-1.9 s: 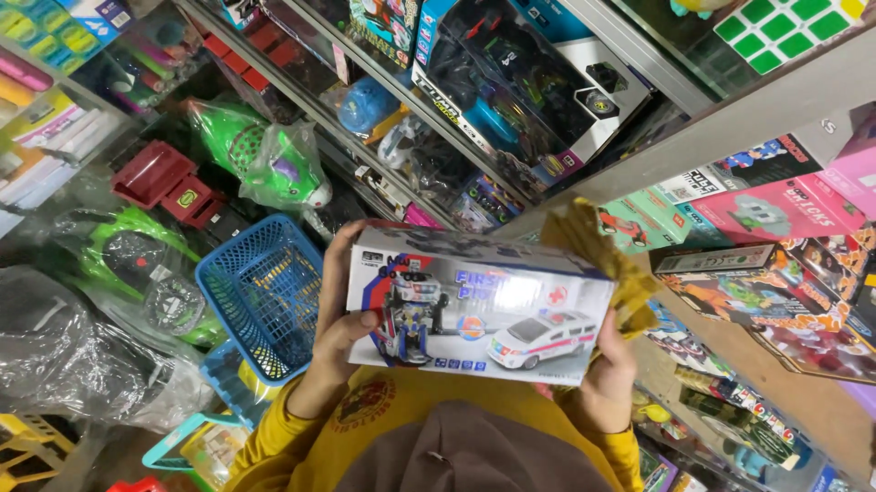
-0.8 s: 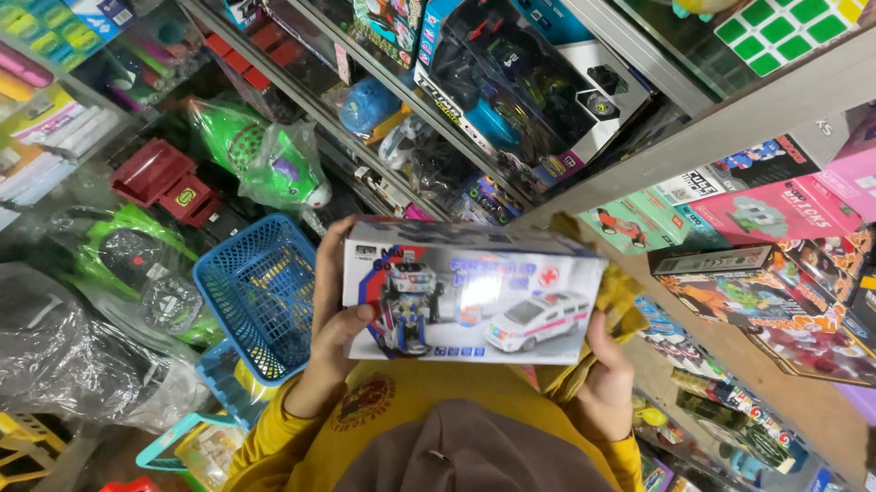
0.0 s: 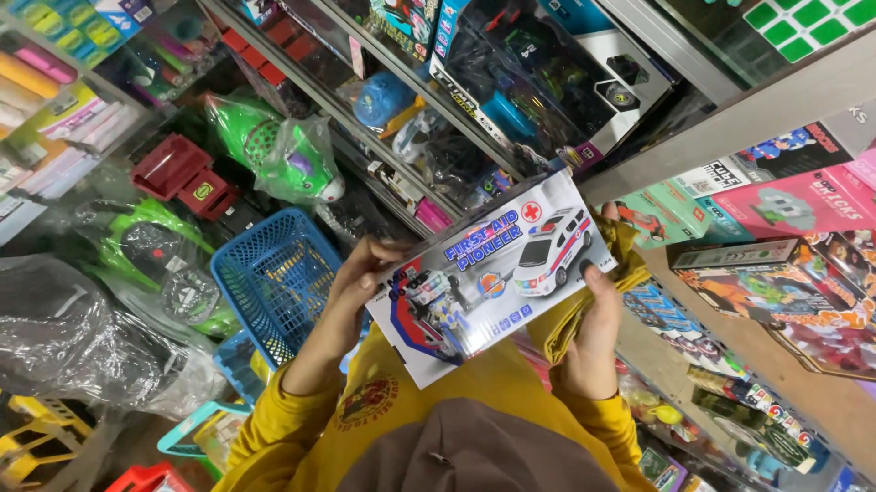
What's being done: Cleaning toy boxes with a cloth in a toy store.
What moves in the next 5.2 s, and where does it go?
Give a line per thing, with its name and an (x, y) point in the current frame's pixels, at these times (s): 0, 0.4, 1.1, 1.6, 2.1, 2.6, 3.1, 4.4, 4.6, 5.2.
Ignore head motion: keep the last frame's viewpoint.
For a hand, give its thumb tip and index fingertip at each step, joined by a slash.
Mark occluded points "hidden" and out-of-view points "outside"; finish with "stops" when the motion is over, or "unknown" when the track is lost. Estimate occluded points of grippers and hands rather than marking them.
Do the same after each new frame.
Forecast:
white First Aid Pioneer toy box: (489, 277) (483, 281) (477, 279) (491, 277) (471, 259) (470, 258) (485, 288) (444, 245) (475, 270) (434, 235)
yellow striped cloth: (602, 280) (583, 213) (572, 240) (589, 221) (550, 268) (551, 253) (587, 220) (539, 266) (579, 220) (528, 278)
left hand: (371, 283)/(394, 249) (446, 292)/(450, 204) (432, 294)/(420, 204) (448, 296)/(436, 204) (435, 279)/(423, 194) (429, 284)/(416, 191) (438, 303)/(421, 204) (416, 283)/(382, 186) (430, 291)/(408, 197) (410, 263)/(378, 176)
right hand: (587, 266)/(605, 203) (573, 243)/(590, 192) (576, 278)/(608, 193) (596, 257)/(603, 184) (568, 277)/(565, 203) (576, 303)/(591, 208) (604, 287)/(631, 207) (524, 288)/(520, 234) (543, 263)/(570, 184) (520, 324)/(529, 235)

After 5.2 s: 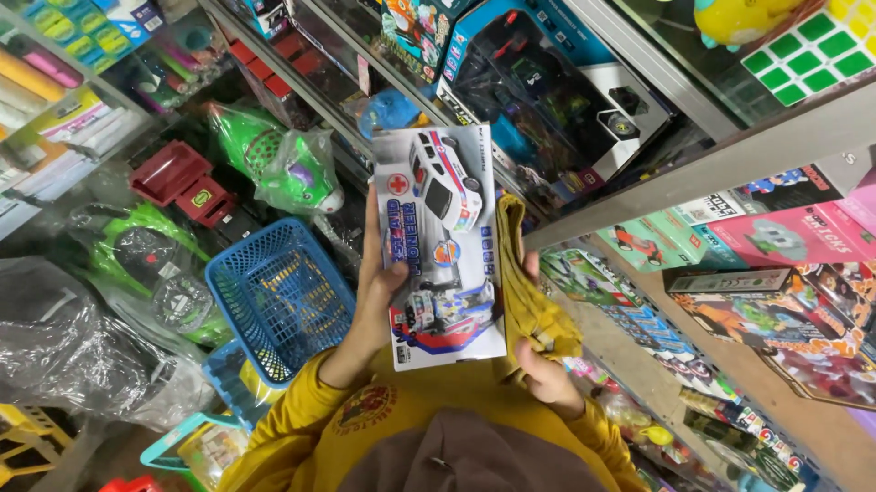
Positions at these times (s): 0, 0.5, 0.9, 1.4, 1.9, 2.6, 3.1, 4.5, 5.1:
white First Aid Pioneer toy box: (439, 246) (475, 274) (472, 266) (440, 239) (461, 254) (453, 240) (468, 264) (441, 322) (447, 277)
yellow striped cloth: (531, 294) (569, 258) (561, 270) (531, 300) (557, 280) (546, 296) (555, 278) (542, 286) (570, 301)
left hand: (415, 272)/(388, 185) (428, 287)/(404, 196) (425, 284)/(400, 194) (410, 269)/(382, 181) (423, 282)/(397, 192) (420, 269)/(391, 184) (420, 279)/(400, 192) (362, 307)/(371, 217) (355, 295)/(359, 214)
right hand: (521, 339)/(533, 250) (548, 294)/(563, 212) (544, 294)/(519, 253) (529, 307)/(508, 268) (547, 305)/(543, 239) (543, 318)/(535, 240) (535, 301)/(539, 222) (549, 337)/(517, 262) (582, 285)/(571, 239)

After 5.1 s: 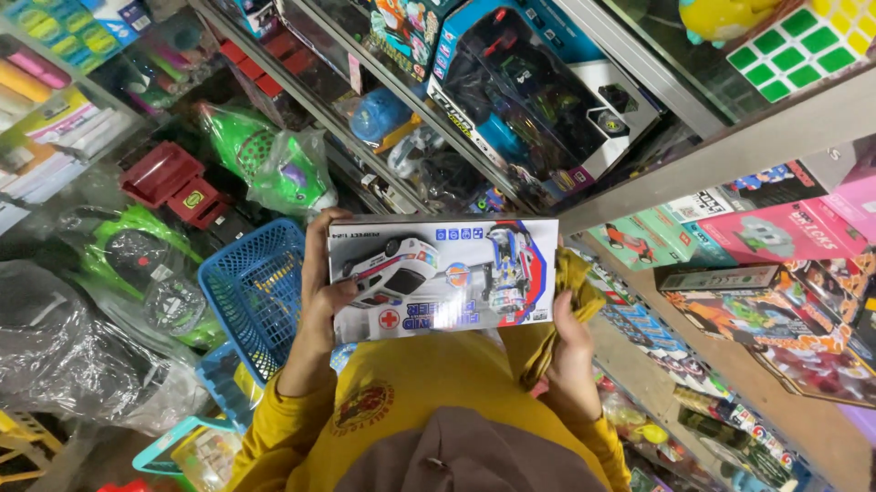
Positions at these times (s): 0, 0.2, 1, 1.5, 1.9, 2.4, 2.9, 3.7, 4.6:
white First Aid Pioneer toy box: (442, 277) (468, 311) (457, 287) (450, 284) (453, 294) (443, 280) (440, 273) (451, 263) (454, 277)
yellow striped cloth: (564, 301) (579, 252) (586, 277) (590, 289) (591, 269) (578, 283) (572, 296) (548, 314) (490, 281)
left hand: (350, 295)/(353, 215) (367, 309)/(375, 230) (353, 301)/(357, 219) (350, 297)/(351, 221) (348, 305)/(349, 225) (346, 295)/(330, 220) (344, 294)/(338, 223) (346, 282)/(354, 209) (348, 259)/(360, 233)
right hand: (576, 285)/(565, 239) (601, 291)/(599, 231) (598, 280)/(587, 216) (601, 287)/(589, 216) (608, 285)/(597, 209) (597, 279)/(578, 211) (587, 273)/(565, 210) (564, 235)/(539, 223) (460, 321)/(443, 282)

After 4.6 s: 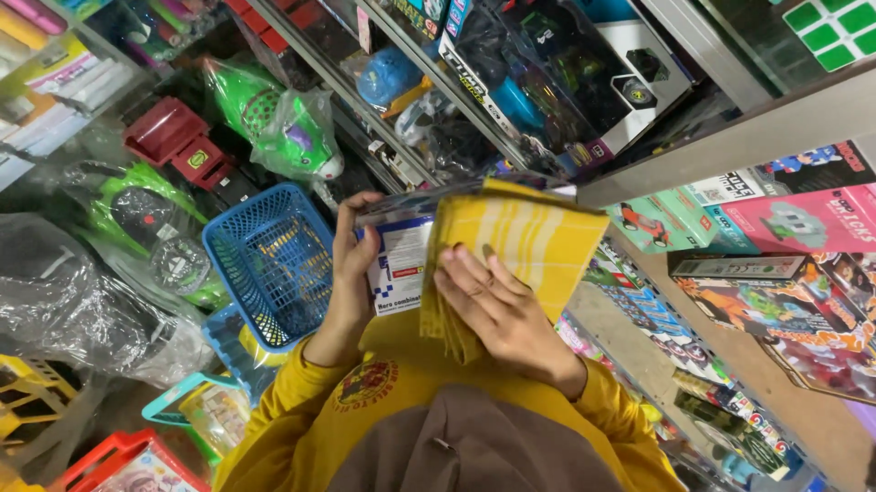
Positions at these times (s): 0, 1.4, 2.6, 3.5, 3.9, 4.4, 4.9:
white First Aid Pioneer toy box: (472, 253) (481, 244) (499, 247) (491, 241) (487, 243) (474, 240) (483, 237)
yellow striped cloth: (509, 260) (545, 245) (514, 230) (458, 268) (522, 254) (545, 252) (550, 242)
left hand: (364, 228)/(375, 199) (360, 226)/(384, 202) (385, 220)/(411, 195) (352, 209)/(390, 189) (348, 215)/(387, 194) (339, 216)/(381, 192) (347, 220)/(387, 194)
right hand: (474, 298)/(461, 257) (477, 303)/(476, 267) (470, 288)/(440, 243) (459, 312)/(418, 300) (484, 297)/(460, 272) (506, 293)/(496, 256) (489, 292)/(482, 255)

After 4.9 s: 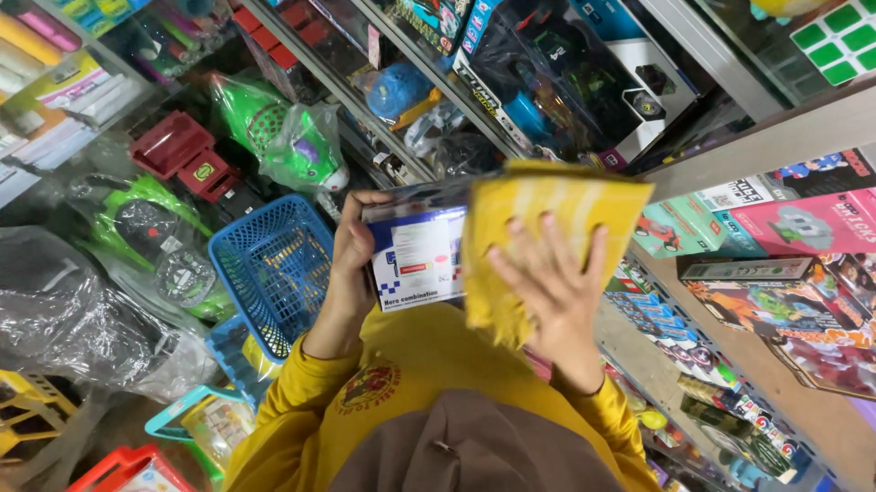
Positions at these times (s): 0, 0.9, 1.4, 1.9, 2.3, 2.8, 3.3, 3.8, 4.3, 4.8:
white First Aid Pioneer toy box: (482, 239) (475, 243) (491, 250) (469, 231) (456, 241) (477, 242) (470, 248) (464, 238) (486, 242) (464, 231)
yellow striped cloth: (547, 243) (501, 243) (494, 250) (529, 234) (581, 241) (596, 201) (569, 216) (570, 219) (529, 249) (573, 228)
left hand: (348, 224)/(386, 199) (360, 224)/(385, 203) (369, 227)/(397, 205) (343, 215)/(379, 196) (316, 210)/(365, 200) (357, 310)/(358, 176) (382, 237)/(374, 183) (389, 235)/(378, 180) (393, 239)/(383, 181) (375, 230)/(369, 176)
right hand: (489, 294)/(481, 257) (457, 285)/(451, 240) (455, 303)/(427, 267) (467, 287)/(465, 244) (561, 283)/(567, 214) (601, 246)/(582, 224) (567, 248)/(589, 216) (513, 277)/(512, 240) (501, 280)/(487, 248) (511, 282)/(522, 242)

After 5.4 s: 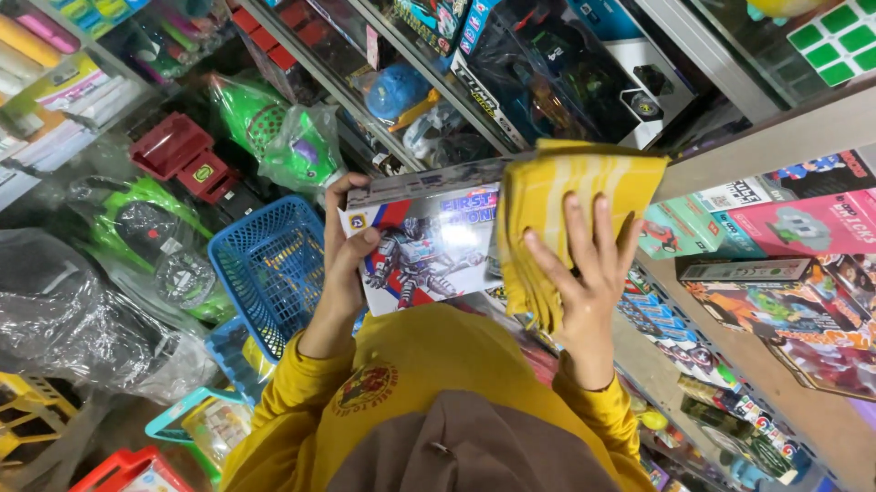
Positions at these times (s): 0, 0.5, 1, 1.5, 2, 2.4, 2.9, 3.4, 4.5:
white First Aid Pioneer toy box: (465, 235) (489, 250) (469, 239) (485, 228) (489, 242) (502, 261) (492, 263) (464, 236) (462, 243)
yellow striped cloth: (572, 221) (494, 260) (548, 237) (466, 269) (526, 234) (500, 234) (485, 228) (526, 238) (556, 223)
left hand: (377, 235)/(369, 183) (400, 239)/(387, 191) (381, 231)/(374, 186) (386, 218)/(379, 180) (404, 234)/(391, 188) (416, 254)/(409, 199) (408, 256)/(407, 195) (376, 223)/(370, 180) (368, 241)/(361, 188)
right hand: (518, 277)/(506, 247) (469, 297)/(453, 259) (472, 304)/(480, 255) (461, 309)/(421, 296) (455, 302)/(460, 251) (449, 286)/(443, 231) (457, 285)/(444, 231) (463, 299)/(463, 253) (499, 271)/(506, 225)

